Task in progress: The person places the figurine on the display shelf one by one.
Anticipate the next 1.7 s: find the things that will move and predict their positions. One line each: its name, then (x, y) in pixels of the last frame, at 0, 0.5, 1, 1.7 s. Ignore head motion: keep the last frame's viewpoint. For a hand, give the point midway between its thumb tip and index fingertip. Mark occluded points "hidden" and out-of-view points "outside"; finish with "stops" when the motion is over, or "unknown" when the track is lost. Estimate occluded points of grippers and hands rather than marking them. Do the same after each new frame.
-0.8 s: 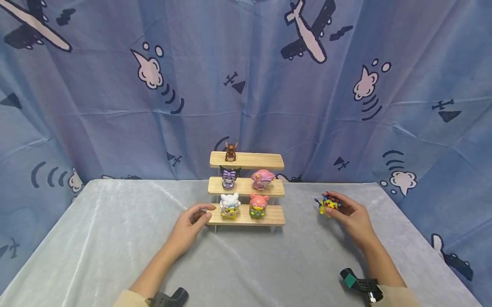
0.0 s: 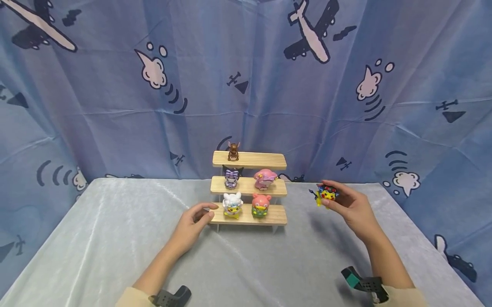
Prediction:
yellow Pikachu figurine with dark hat: (326, 195) (318, 185) (307, 171) (289, 155)
right hand: (333, 190) (324, 180) (312, 168) (296, 153)

